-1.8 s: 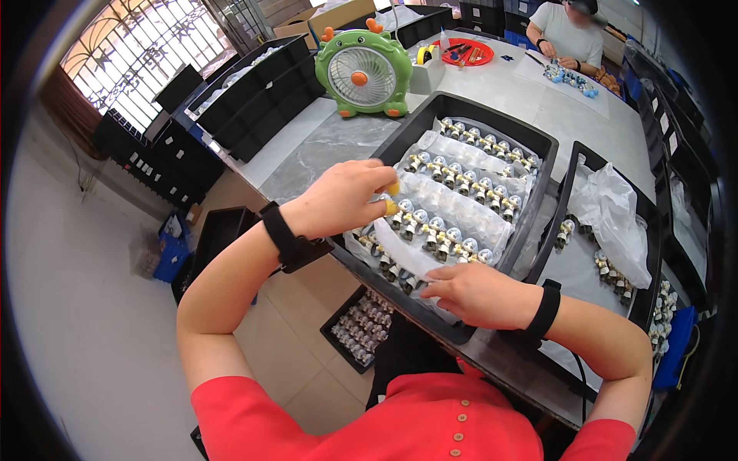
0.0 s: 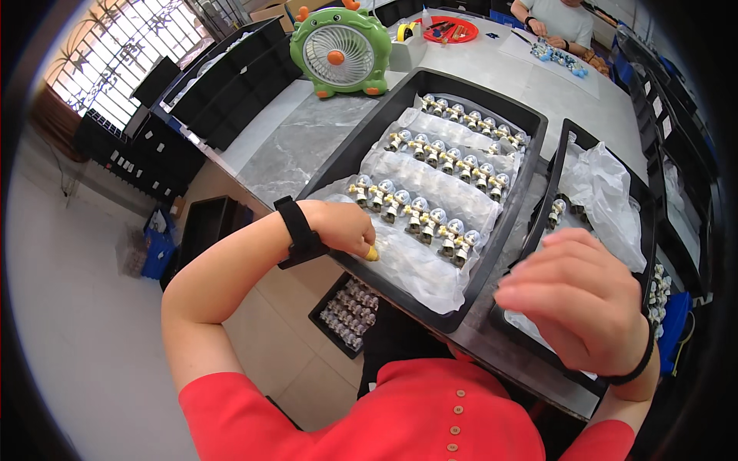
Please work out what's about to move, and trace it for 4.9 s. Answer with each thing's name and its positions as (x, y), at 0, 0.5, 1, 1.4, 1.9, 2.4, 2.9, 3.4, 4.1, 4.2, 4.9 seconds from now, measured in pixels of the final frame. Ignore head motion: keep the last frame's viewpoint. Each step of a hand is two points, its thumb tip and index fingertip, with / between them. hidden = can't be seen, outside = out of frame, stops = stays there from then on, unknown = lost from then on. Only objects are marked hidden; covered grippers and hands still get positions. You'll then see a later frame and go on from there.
white tissue paper sheet: (401, 260) (415, 265) (399, 237) stops
small blue-haired figurine: (556, 213) (556, 213) (556, 213) (556, 213) (556, 213) (562, 220) (570, 227) (567, 231) stops
left hand: (371, 257)/(365, 252) (383, 260)/(380, 246) (383, 257)/(384, 238) (404, 255)/(415, 234) (542, 194)/(545, 174) (558, 223)/(566, 214) (563, 238)/(564, 197) (565, 248)/(565, 201) (559, 232)/(559, 199) stops

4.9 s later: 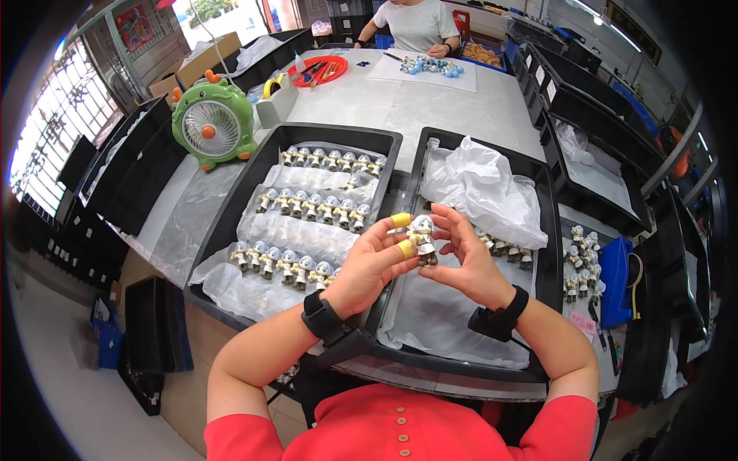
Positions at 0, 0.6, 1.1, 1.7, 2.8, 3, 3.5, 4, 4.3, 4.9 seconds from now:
left hand: (407, 244)/(410, 217) (412, 242)/(413, 220) (414, 244)/(416, 221) (424, 256)/(427, 221) (427, 261)/(436, 225) (426, 255)/(433, 225) (410, 237)/(423, 226) (408, 234)/(417, 224) (410, 237)/(420, 226) (405, 235)/(408, 219)
right hand: (422, 272)/(435, 206) (425, 278)/(439, 203) (432, 271)/(439, 207) (431, 267)/(435, 223) (424, 274)/(436, 224) (422, 283)/(431, 227) (423, 288)/(428, 218) (422, 288)/(427, 219) (423, 282)/(433, 220) (427, 271)/(429, 239)

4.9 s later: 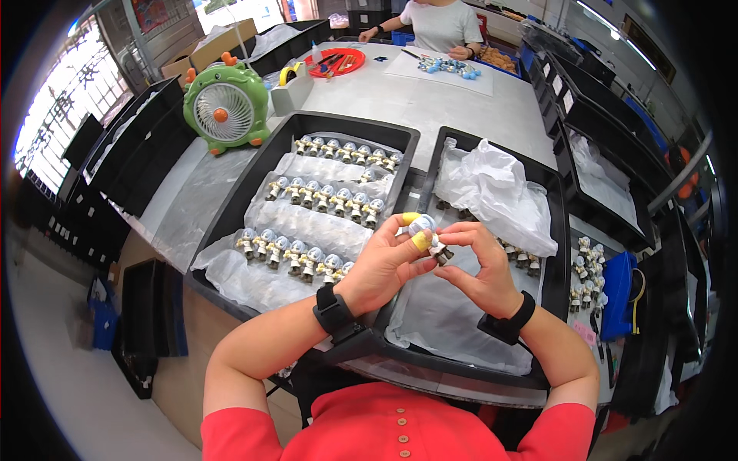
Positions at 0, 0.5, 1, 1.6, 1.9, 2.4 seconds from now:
small blue-haired figurine: (431, 240) hidden hidden (225, 271) stops
left hand: (426, 232)/(428, 217) (386, 218)/(387, 188) (231, 273)/(231, 254) (228, 269)/(226, 252) (227, 263)/(231, 249) (225, 258)/(238, 244)
right hand: (443, 271)/(449, 239) (460, 263)/(463, 234) (462, 255)/(462, 242) (463, 255)/(463, 247) stops

